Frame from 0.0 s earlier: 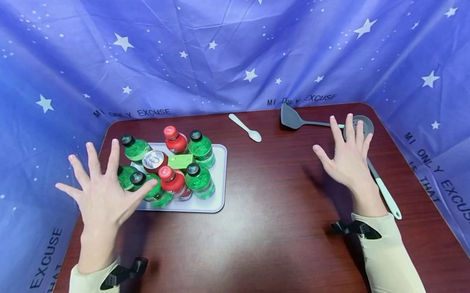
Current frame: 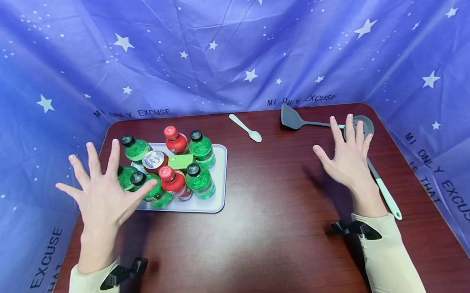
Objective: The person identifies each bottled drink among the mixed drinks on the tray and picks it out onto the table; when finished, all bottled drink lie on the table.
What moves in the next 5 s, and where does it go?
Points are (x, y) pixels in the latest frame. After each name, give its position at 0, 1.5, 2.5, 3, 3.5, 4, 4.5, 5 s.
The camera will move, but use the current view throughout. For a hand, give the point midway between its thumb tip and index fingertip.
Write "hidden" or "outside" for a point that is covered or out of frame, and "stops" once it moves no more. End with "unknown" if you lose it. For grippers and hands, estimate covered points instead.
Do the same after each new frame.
green soda bottle with black cap: (200, 181) (200, 181) (200, 181) (211, 168) (239, 138) (252, 136) stops

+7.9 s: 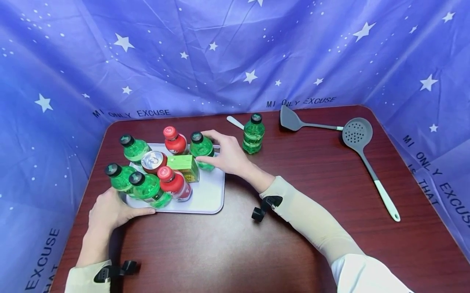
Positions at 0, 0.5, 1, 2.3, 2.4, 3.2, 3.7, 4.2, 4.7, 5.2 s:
green soda bottle with black cap: (203, 151) (217, 144) (258, 137) (286, 132) stops
right hand: (201, 147) (217, 141) (261, 133) (292, 124) (291, 124) (290, 123) (284, 100) (221, 115) (176, 158) (171, 177)

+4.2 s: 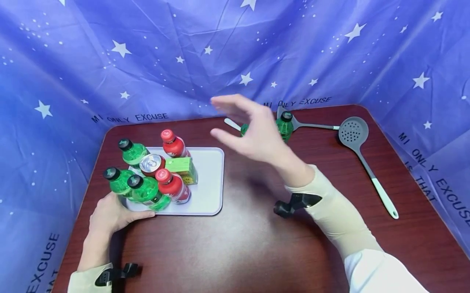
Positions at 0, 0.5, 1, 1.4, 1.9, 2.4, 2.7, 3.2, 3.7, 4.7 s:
red bottle with red cap: (173, 186) (173, 186) (173, 186) (172, 185) (176, 187) (218, 176) (252, 164) (295, 153) (307, 139) (306, 131)
right hand: (215, 116) (173, 160) (169, 179) (162, 180) (168, 179) (215, 165) (253, 152) (304, 137) (321, 121) (318, 112)

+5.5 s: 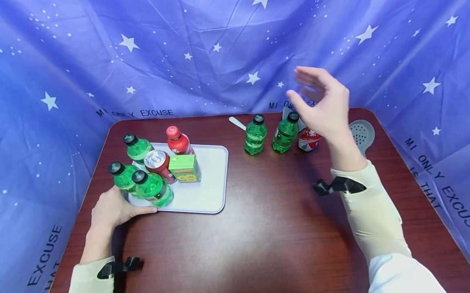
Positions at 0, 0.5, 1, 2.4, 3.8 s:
red bottle with red cap: (179, 142) (179, 142) (179, 142) (181, 141) (296, 52)
right hand: (295, 80) (209, 102) (177, 123) (177, 139) (291, 39)

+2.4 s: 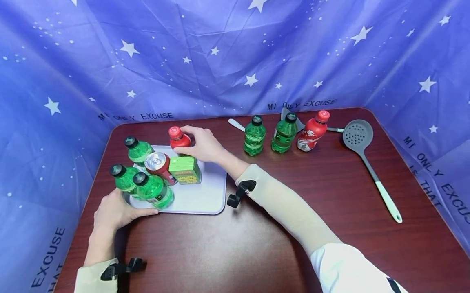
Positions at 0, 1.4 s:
red bottle with red cap: (181, 142) (290, 54)
right hand: (177, 141) (285, 41)

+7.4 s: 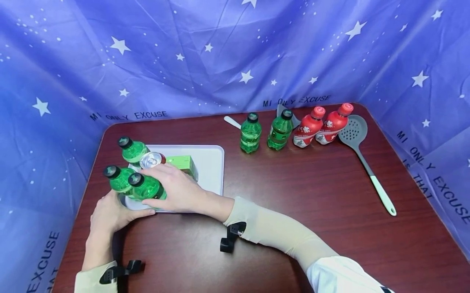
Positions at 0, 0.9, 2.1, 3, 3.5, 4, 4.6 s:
green soda bottle with black cap: (147, 189) (158, 188) (255, 157) (259, 156) (255, 159) (252, 165) (252, 165)
right hand: (142, 188) (155, 187) (258, 153) (263, 153) (258, 154) (232, 134) (152, 140)

